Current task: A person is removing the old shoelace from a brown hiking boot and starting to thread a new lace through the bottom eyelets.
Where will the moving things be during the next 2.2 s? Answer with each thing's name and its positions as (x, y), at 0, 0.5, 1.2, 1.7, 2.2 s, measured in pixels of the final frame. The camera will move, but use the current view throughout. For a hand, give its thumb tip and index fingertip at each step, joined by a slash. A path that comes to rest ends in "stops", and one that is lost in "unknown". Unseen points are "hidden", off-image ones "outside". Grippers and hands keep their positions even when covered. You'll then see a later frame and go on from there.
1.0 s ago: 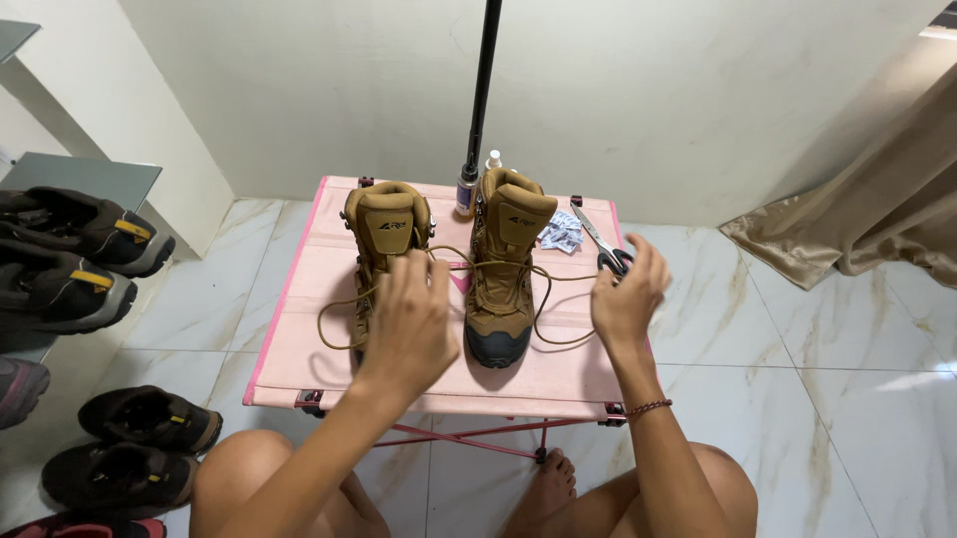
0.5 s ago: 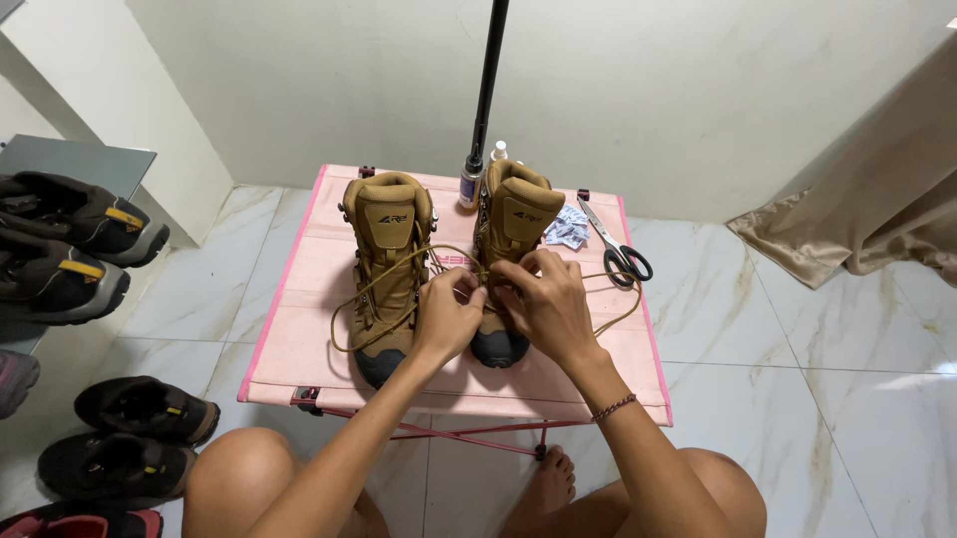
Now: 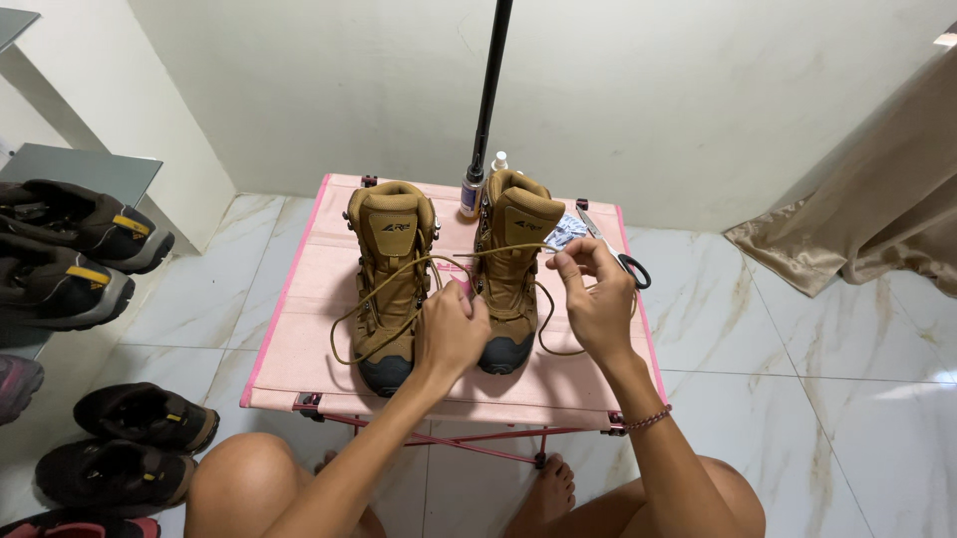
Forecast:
brown shoelace: (532, 250) (505, 268) (516, 303) (483, 302) (481, 295)
left hand: (473, 307)/(478, 318) (560, 318)/(561, 294) (522, 311)/(510, 292) (477, 298)/(492, 285) (474, 292)/(480, 296)
right hand: (556, 253)/(562, 257) (516, 257)/(507, 255) (516, 304)/(504, 284) (497, 302)/(487, 286) (490, 303)/(490, 272)

